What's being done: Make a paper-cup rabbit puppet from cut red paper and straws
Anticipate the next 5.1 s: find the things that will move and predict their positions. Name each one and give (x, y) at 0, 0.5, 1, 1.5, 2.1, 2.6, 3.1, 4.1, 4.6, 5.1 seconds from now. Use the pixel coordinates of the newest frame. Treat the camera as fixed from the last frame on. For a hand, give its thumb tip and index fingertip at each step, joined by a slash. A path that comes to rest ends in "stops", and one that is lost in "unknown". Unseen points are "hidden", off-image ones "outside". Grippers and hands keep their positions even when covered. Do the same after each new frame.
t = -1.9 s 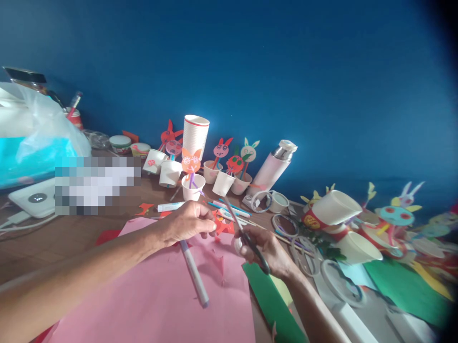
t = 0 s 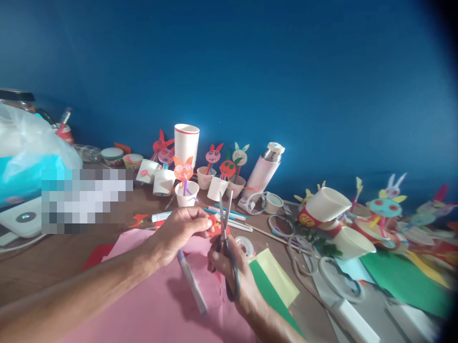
right hand: (211, 252)/(212, 252) (204, 261)/(207, 253) (203, 262)/(206, 250) (205, 260)/(206, 249) (206, 260)/(207, 252) (208, 257)/(205, 248) (205, 259)/(208, 254) (223, 255)/(216, 251) (226, 260)/(219, 257) (223, 265)/(221, 258)

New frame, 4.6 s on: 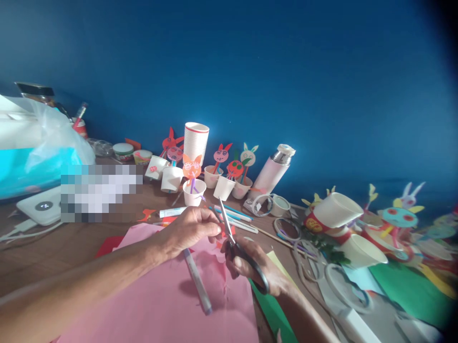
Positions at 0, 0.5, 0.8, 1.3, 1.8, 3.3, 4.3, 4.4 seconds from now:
black-handled scissors: (233, 244) (234, 246) (235, 248) (237, 249) (250, 229) (236, 232) (230, 242) (230, 242)
left hand: (221, 229)/(225, 233) (220, 230)/(222, 234) (219, 232)/(220, 236) (219, 233)/(219, 235) (226, 240)/(222, 246) (222, 231)/(221, 238) (220, 226)/(221, 230) (220, 226)/(220, 230)
right hand: (234, 260)/(226, 256) (231, 265)/(227, 257) (231, 264)/(229, 259) (230, 267)/(233, 260) (237, 249)/(239, 233) (231, 250)/(229, 247) (228, 262)/(221, 253) (228, 261)/(222, 253)

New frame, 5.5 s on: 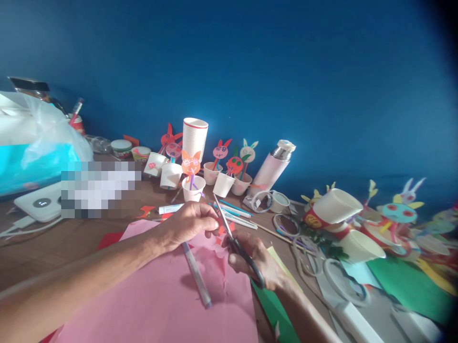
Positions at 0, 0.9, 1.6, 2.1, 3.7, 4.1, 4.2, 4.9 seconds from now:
black-handled scissors: (233, 242) (235, 234) (240, 240) (220, 269) (221, 277) stops
red paper piece trimmed into a circle: (222, 227) (223, 222) (206, 186) (216, 209) (224, 221) (215, 214) (218, 214) (214, 209)
left hand: (218, 225)/(221, 228) (221, 220)/(222, 229) (209, 190)/(209, 198) (217, 208)/(217, 217) (224, 222)/(222, 233) (220, 214)/(218, 225) (221, 213)/(218, 224) (220, 207)/(214, 219)
right hand: (226, 259)/(225, 251) (229, 248)/(228, 246) (234, 257)/(234, 235) (237, 291)/(230, 278) unknown

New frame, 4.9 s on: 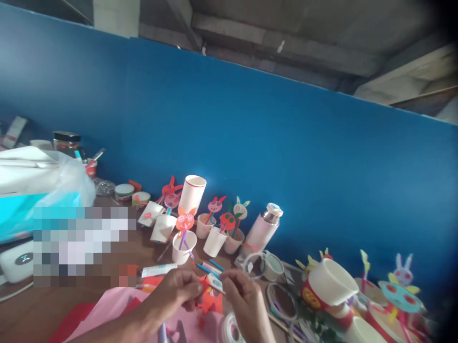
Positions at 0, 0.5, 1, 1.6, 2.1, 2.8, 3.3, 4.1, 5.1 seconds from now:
black-handled scissors: (182, 334) (182, 334) (182, 334) (182, 334) (182, 334) (182, 334) outside outside outside
red paper piece trimmed into a circle: (203, 283) (204, 277) (201, 278) (190, 293) (183, 307) (188, 312) (187, 309) outside outside
small red paper circle: hidden hidden (213, 276) (210, 303) (207, 328) (207, 328) (207, 328) (207, 328) (220, 328)
left hand: (209, 283)/(201, 297) (206, 281)/(206, 294) (201, 279)/(197, 295) (193, 292)/(187, 306) (188, 300)/(179, 315) (193, 303)/(189, 316) (191, 304)/(187, 313) outside outside
right hand: (224, 277)/(218, 283) (206, 283)/(203, 290) (216, 276)/(213, 286) (219, 314)/(214, 321) (213, 323)/(209, 327) (217, 317)/(212, 324) outside outside (227, 329)/(222, 330)

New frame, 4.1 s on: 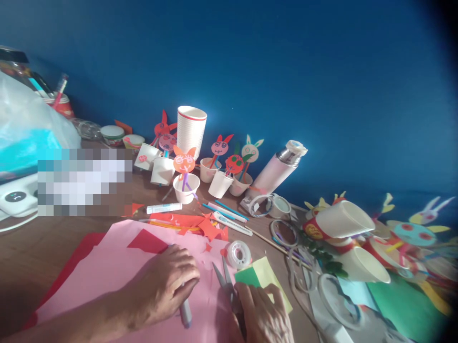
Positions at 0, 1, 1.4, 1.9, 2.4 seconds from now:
red paper piece trimmed into a circle: (198, 278) (192, 277) (189, 275) stops
small red paper circle: (223, 252) (224, 253) (212, 264) (197, 278) hidden
white and purple marker: (185, 310) (185, 310) (185, 310) (185, 310) (164, 291)
left hand: (197, 276)/(192, 291) (190, 268)/(190, 284) (187, 266)/(188, 277) (178, 245)/(180, 258) (173, 231)/(177, 238)
right hand: (235, 303)/(235, 290) (230, 252)/(225, 253) (229, 250)/(224, 255) (209, 266)/(200, 269) (182, 293)/(185, 299)

